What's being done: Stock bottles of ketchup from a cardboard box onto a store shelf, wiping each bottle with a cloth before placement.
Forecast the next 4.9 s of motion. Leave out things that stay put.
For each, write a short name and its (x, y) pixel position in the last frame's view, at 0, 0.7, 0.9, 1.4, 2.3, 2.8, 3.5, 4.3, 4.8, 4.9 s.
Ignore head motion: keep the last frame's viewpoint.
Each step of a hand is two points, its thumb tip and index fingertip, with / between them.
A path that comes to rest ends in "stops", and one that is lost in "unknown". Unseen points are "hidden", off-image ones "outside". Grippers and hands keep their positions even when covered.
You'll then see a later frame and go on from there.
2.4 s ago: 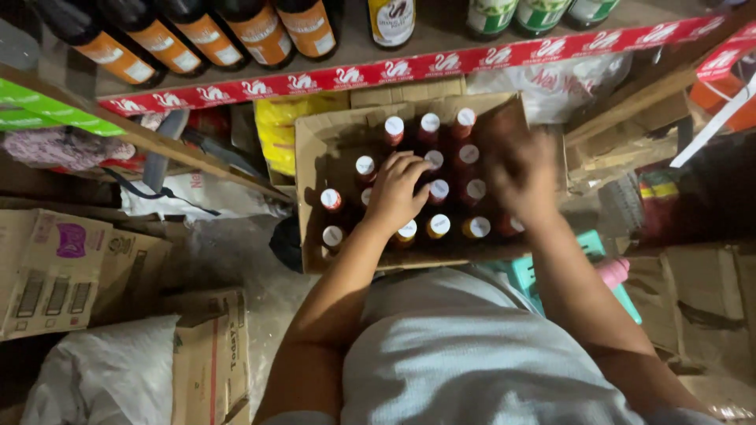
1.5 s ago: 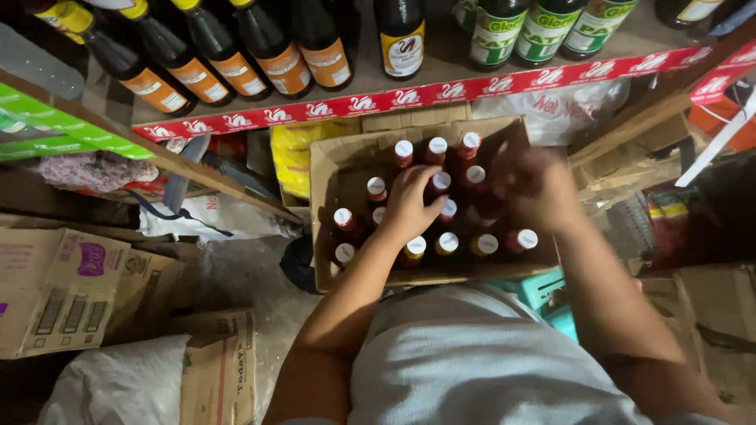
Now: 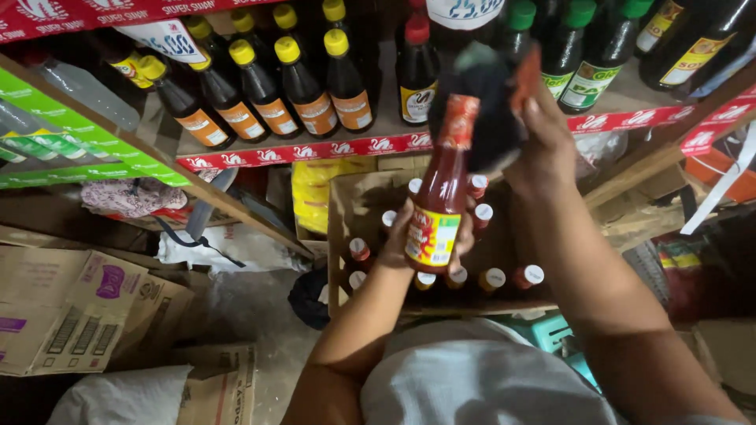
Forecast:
red banana ketchup bottle: (439, 198) (447, 186) (434, 181) (393, 187) (377, 205) (354, 189) outside outside hidden hidden
orange and dark blue cloth: (484, 104) (446, 102) (418, 162) (424, 206) (405, 227) (442, 240) stops
left hand: (407, 196)/(471, 194) (449, 208)/(442, 175) (434, 203)/(417, 168) (397, 192)/(401, 170) (346, 194)/(377, 182) (357, 186)/(322, 178) outside outside outside (446, 112)/(460, 83)
right hand: (531, 109)/(511, 64) (435, 107)/(444, 81) (426, 155)/(431, 134) (404, 241)/(420, 181) (418, 263)/(405, 224) (450, 255)/(433, 192) outside outside (475, 34)/(474, 9) (465, 160)/(461, 146)

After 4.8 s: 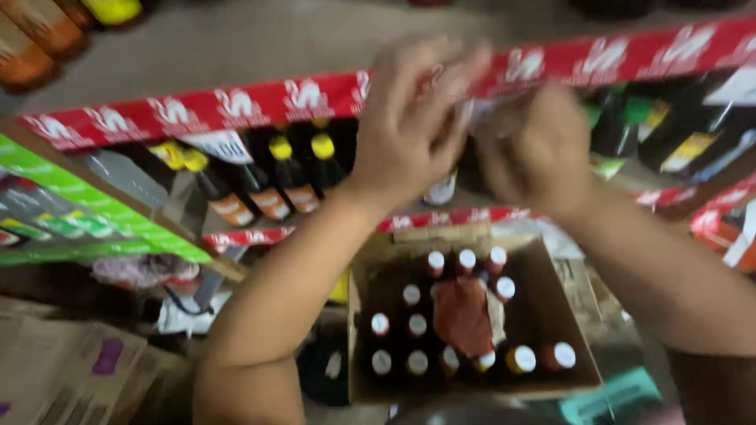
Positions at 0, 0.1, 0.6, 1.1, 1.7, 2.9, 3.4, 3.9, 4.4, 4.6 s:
red banana ketchup bottle: (558, 357) (558, 357) (558, 357) (568, 345) (548, 314) (411, 250) (451, 307) (457, 280) (445, 263) (436, 250)
orange and dark blue cloth: (467, 314) (467, 314) (470, 290) (540, 346) (564, 291) (452, 319) (450, 229) (478, 197) (447, 265) (442, 295)
left hand: (463, 100)/(468, 52) (463, 194)/(477, 175) (473, 305)/(474, 287) (495, 312)/(496, 290) (514, 328)/(509, 285) (397, 261)/(417, 251) (414, 292)/(481, 308) (444, 285)/(450, 264) (407, 280)/(394, 243) (385, 284)/(393, 244)
right hand: (487, 134)/(488, 119) (478, 232)/(474, 221) (473, 332)/(476, 292) (552, 355)/(550, 328) (589, 312)/(571, 274) (478, 334)/(470, 324) (503, 198)/(464, 188) (456, 190)/(472, 164) (426, 271)/(450, 233) (414, 302)/(440, 251)

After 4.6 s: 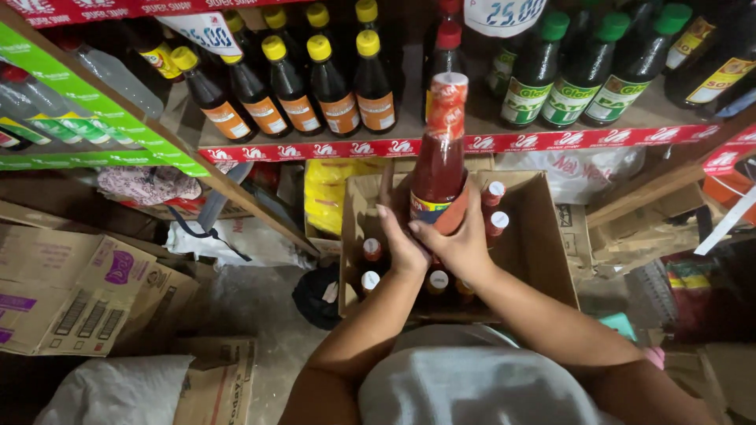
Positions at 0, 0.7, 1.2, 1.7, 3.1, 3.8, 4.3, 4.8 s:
red banana ketchup bottle: (441, 163) (442, 192) (452, 195) (396, 157) outside outside hidden hidden
red banana ketchup bottle: (496, 224) (496, 224) (496, 224) (496, 224) (496, 224) (496, 224) (496, 224) (513, 234)
orange and dark blue cloth: (443, 213) (451, 244) (503, 160) (504, 154) hidden hidden (580, 172) (505, 223)
left hand: (383, 206)/(394, 168) (466, 201)/(431, 170) (473, 208)/(444, 170) (431, 170)/(399, 137) outside outside (463, 208)/(463, 189) (469, 250)/(469, 233)
right hand: (413, 225)/(444, 175) (458, 195)/(433, 191) (499, 166)/(497, 144) (499, 152)/(485, 122) outside outside (583, 183)/(608, 151) (504, 238)/(514, 205)

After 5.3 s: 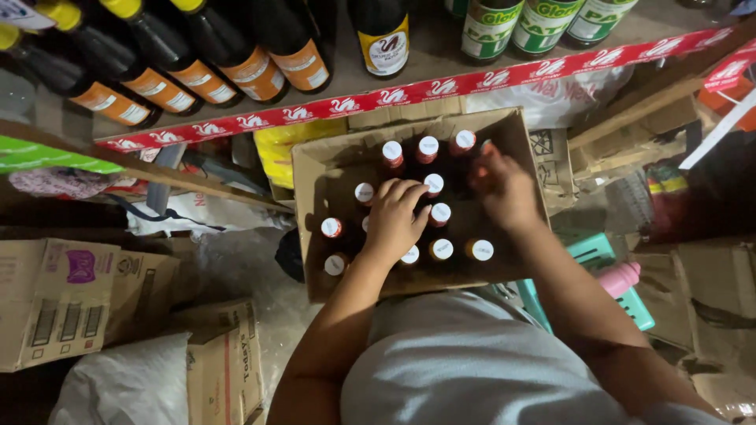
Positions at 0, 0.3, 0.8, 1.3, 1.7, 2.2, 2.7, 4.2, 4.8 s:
red banana ketchup bottle: (484, 179) (497, 190) (472, 180) (412, 131) (382, 137) (413, 195) (393, 163) hidden hidden
orange and dark blue cloth: (482, 172) (538, 138) (518, 69) (413, 136) (411, 183) (414, 94) (365, 152) (340, 6) outside
left hand: (429, 209)/(426, 188) (456, 191)/(447, 161) (448, 181)/(482, 166) (367, 154)/(421, 141) (361, 157)/(405, 155) (385, 204)/(454, 191) (360, 151)/(390, 141) unknown
right hand: (478, 180)/(475, 162) (511, 162)/(518, 123) (494, 84)/(500, 59) (400, 223)/(379, 184) (445, 222)/(425, 206) (465, 56)/(432, 37) (376, 159)/(391, 112) outside outside

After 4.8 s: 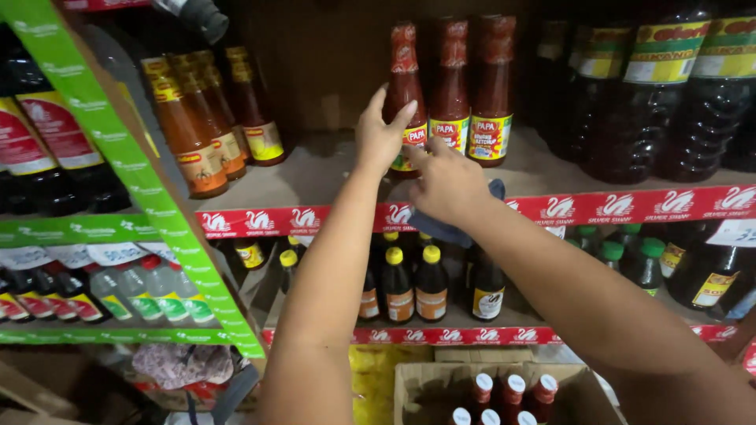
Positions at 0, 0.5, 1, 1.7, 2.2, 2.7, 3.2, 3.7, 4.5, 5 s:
red banana ketchup bottle: (406, 104) (410, 99) (423, 186) stops
red banana ketchup bottle: (526, 420) (526, 420) (526, 420) (526, 420) (526, 420) outside (548, 421) (553, 422) (524, 409) (540, 409)
orange and dark blue cloth: (451, 215) (457, 221) (433, 206) (594, 409) (603, 406) outside (559, 397) (542, 340) (548, 354) (548, 322)
left hand: (416, 104)/(392, 82) (425, 134)/(398, 117) (430, 160)/(400, 116) outside/(488, 404) outside/(484, 422) outside/(482, 420) outside/(516, 391) (513, 398)/(527, 376) (486, 404)/(528, 414) outside/(523, 412)
right hand: (419, 188)/(408, 148) (417, 188)/(416, 157) (431, 217)/(435, 199) (642, 403)/(607, 382) (633, 400)/(634, 400) outside/(509, 422) (575, 411)/(553, 384) (532, 369)/(534, 335) (579, 351)/(553, 336) (533, 320)/(534, 317)

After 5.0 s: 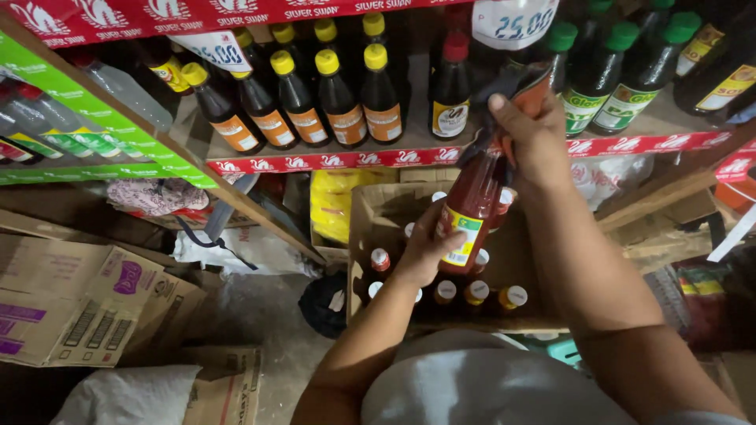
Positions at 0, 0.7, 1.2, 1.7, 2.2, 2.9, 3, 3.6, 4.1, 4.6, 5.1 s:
red banana ketchup bottle: (471, 201) (439, 201) (406, 242) (395, 225) (388, 192) outside outside outside hidden hidden hidden
orange and dark blue cloth: (514, 104) (465, 213) (436, 224) (423, 264) (408, 191) outside outside outside (528, 169) (492, 189) (498, 205)
left hand: (458, 236)/(469, 204) (427, 221)/(441, 207) (409, 217)/(405, 173) (433, 234)/(391, 179) (413, 231)/(366, 171) outside outside outside (460, 212)/(461, 166) (470, 268)/(469, 229) (478, 265)/(472, 230)
right hand: (494, 103)/(498, 99) (437, 240)/(442, 201) (445, 250)/(415, 220) (433, 212)/(415, 205) (436, 189)/(431, 185) outside outside (399, 2)/outside (525, 172)/(536, 150) (491, 206)/(492, 177) (496, 224)/(486, 200)

